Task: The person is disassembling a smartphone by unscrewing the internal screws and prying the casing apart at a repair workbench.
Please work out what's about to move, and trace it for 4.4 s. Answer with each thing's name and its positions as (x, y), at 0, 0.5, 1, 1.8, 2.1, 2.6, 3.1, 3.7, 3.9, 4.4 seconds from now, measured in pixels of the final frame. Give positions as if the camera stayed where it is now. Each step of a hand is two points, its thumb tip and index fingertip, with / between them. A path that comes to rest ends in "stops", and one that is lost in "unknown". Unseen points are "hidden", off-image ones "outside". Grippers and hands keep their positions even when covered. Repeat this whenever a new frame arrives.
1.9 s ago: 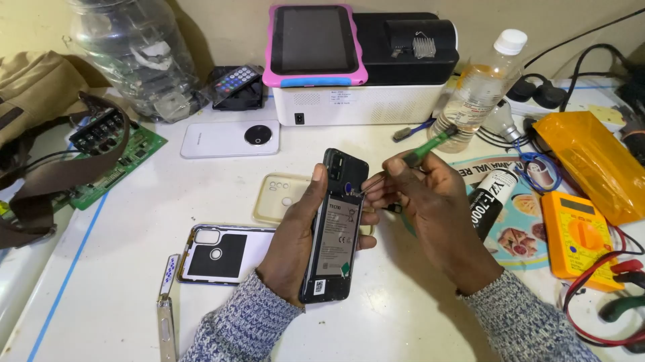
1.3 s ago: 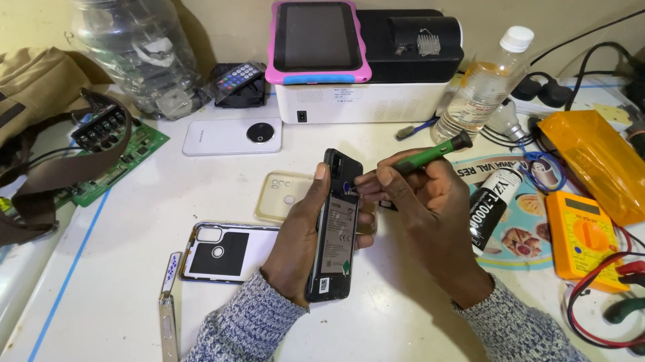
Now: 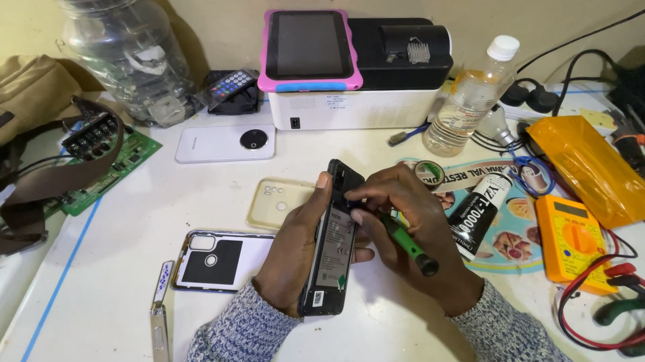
black smartphone with exposed battery: (333, 239) (309, 225) (323, 232) (327, 236) (328, 237) (318, 231) (310, 229) (316, 234) (314, 235) (300, 223)
green-handled screwdriver: (403, 239) (391, 236) (469, 191) (409, 196) (408, 198) (400, 194) (374, 170) (390, 176) (388, 175) (398, 165)
left hand: (326, 176)/(359, 194) (290, 163)/(334, 176) (343, 216)/(351, 184) (346, 208)/(350, 191) (346, 210)/(349, 192) (346, 259)/(342, 191) (330, 237)/(319, 198) (330, 246)/(331, 197) (330, 246)/(332, 196) (322, 224)/(320, 192)
right hand: (356, 211)/(351, 195) (352, 216)/(353, 207) (462, 150)/(439, 180) (388, 207)/(410, 191) (386, 210)/(408, 189) (388, 204)/(380, 187) (367, 181)/(351, 171) (371, 193)/(374, 169) (384, 190)/(380, 170) (393, 172)/(392, 164)

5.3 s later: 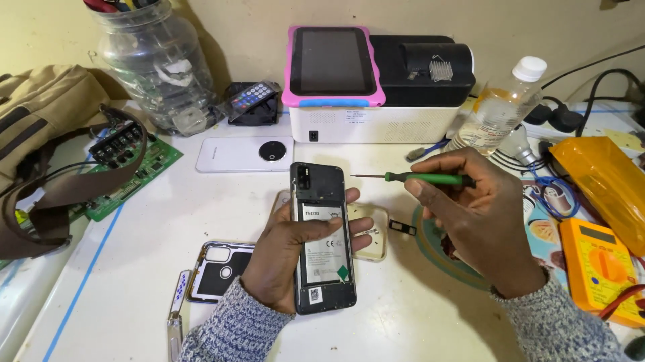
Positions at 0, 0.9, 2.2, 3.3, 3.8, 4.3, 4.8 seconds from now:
black smartphone with exposed battery: (322, 237) (330, 238) (324, 259) (321, 250) (313, 249) (324, 255) (320, 252)
green-handled screwdriver: (426, 178) (425, 189) (410, 208) (416, 212) (411, 203) (383, 216) (336, 200)
left hand: (339, 225)/(343, 185) (355, 237)/(360, 199) (313, 187)/(335, 201) (273, 183)/(328, 189) (260, 183)/(320, 189) (275, 185)/(333, 187) (267, 180)/(340, 186)
right hand: (411, 185)/(419, 173) (406, 194)/(415, 180) (402, 205)/(406, 189) (408, 202)/(409, 198) (413, 191)/(414, 197) (394, 210)/(392, 216) (536, 128)/(534, 123)

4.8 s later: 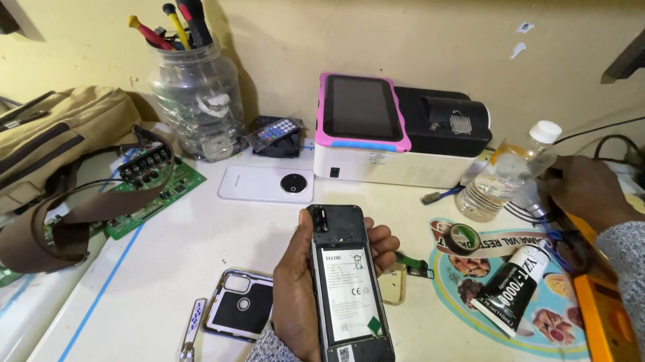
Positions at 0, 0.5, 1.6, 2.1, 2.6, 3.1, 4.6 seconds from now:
black smartphone with exposed battery: (349, 288) (343, 285) (308, 255) (301, 258) (299, 252) (337, 285) (360, 297)
green-handled screwdriver: (408, 261) (408, 261) (408, 261) (408, 261) (408, 261) (408, 261) (484, 248)
clear plastic bottle with white cap: (505, 174) (505, 174) (434, 207) (490, 173) stops
yellowed clear phone case: (392, 284) (392, 284) (392, 284) (392, 284) (372, 275) (404, 300) (440, 303)
small round blue fingerprint sensor: (364, 270) (364, 270) (364, 270) (364, 270) (364, 270) (398, 289) hidden
left hand: (302, 212)/(370, 223) (298, 210)/(370, 220) (253, 181)/(333, 188) (245, 183)/(326, 191) (245, 176)/(333, 179) (295, 211)/(379, 226) (338, 225)/(390, 238)
right hand: (546, 182)/(543, 176) (547, 180)/(550, 186) (452, 222)/(474, 171) (463, 198)/(490, 187) (372, 308)/(388, 239) (416, 303)/(419, 232) (479, 249)/(469, 232)

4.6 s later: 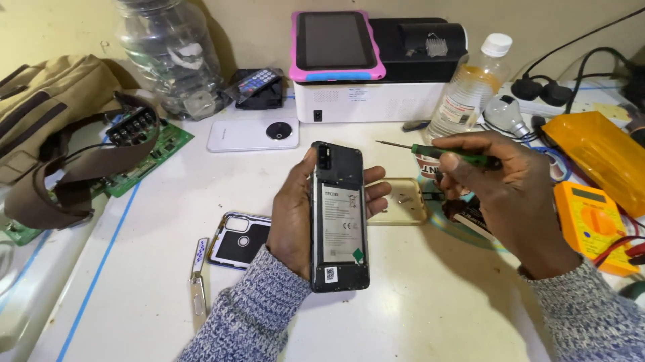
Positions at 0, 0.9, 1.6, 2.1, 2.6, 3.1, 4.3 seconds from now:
black smartphone with exposed battery: (340, 217) (345, 215) (344, 215) (341, 219) (342, 223) (352, 233) (359, 235)
green-handled screwdriver: (448, 155) (455, 162) (451, 162) (445, 164) (443, 167) (428, 173) (444, 168)
left hand: (312, 152)/(365, 162) (322, 147)/(379, 159) (322, 147)/(376, 160) (328, 148)/(371, 166) (335, 152)/(373, 172) (367, 165)/(380, 203) (360, 163)/(378, 180)
right hand: (445, 159)/(437, 146) (456, 157)/(452, 151) (452, 157)/(449, 151) (435, 169)/(432, 159) (439, 172)/(431, 159) (441, 182)/(429, 182) (433, 184)/(431, 157)

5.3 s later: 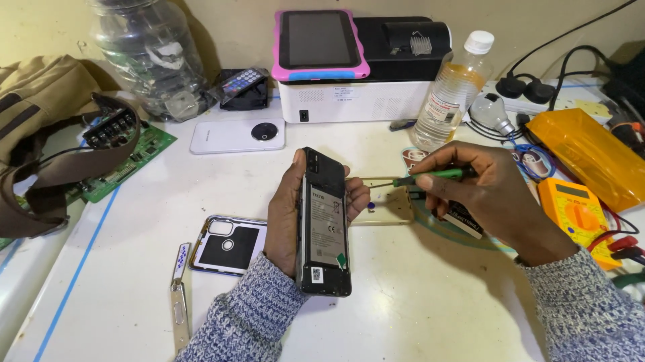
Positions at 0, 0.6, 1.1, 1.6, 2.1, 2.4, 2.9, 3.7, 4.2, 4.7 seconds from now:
black smartphone with exposed battery: (326, 222) (333, 226) (332, 225) (342, 230) (348, 231) (349, 233) (346, 232) (325, 216) (342, 226) (344, 227)
green-handled screwdriver: (428, 178) (442, 167) (444, 168) (421, 178) (430, 163) (430, 165) (431, 166) (437, 167) (449, 160) (445, 164)
left hand: (298, 154)/(345, 171) (317, 154)/(371, 171) (316, 155)/(374, 170) (343, 164)/(367, 179) (350, 168)/(363, 185) (349, 169)/(362, 184) (349, 169)/(360, 183) (296, 156)/(333, 170) (330, 160)/(385, 171) (335, 162)/(384, 174)
right hand: (420, 182)/(413, 173) (432, 162)/(428, 158) (433, 161)/(429, 163) (427, 161)/(443, 205) (422, 177)/(424, 149) (419, 179)/(422, 154) (419, 179)/(418, 158) (431, 172)/(425, 163) (444, 155)/(446, 148) (437, 160)/(437, 154)

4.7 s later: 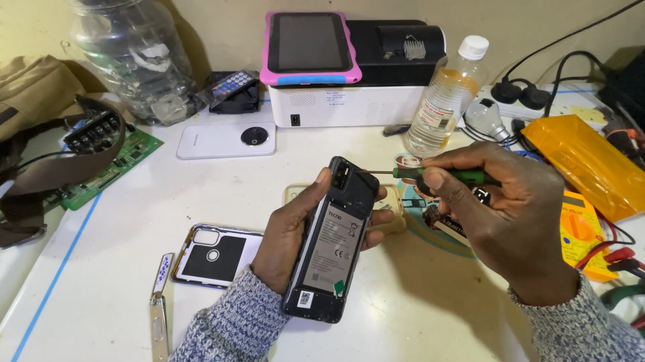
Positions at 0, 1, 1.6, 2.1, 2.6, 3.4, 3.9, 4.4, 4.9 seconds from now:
black smartphone with exposed battery: (333, 239) (328, 241) (328, 241) (326, 242) (329, 242) (313, 225) (336, 243) (318, 233) (322, 234)
green-handled screwdriver: (438, 175) (415, 181) (415, 180) (420, 176) (411, 180) (434, 166) (421, 180) (402, 173) (422, 176)
left hand: (324, 171)/(375, 183) (327, 172)/(361, 202) (332, 172)/(355, 200) (330, 175)/(355, 199) (334, 175)/(352, 198) (283, 160)/(343, 170) (330, 171)/(387, 183) (298, 163)/(353, 176) (302, 162)/(366, 174)
right hand: (430, 171)/(430, 164) (419, 170)/(411, 176) (415, 174)/(409, 164) (406, 188)/(414, 162) (420, 163)/(408, 171) (431, 163)/(422, 154) (378, 188)/(379, 179) (375, 190)/(377, 172) (418, 177)/(424, 168)

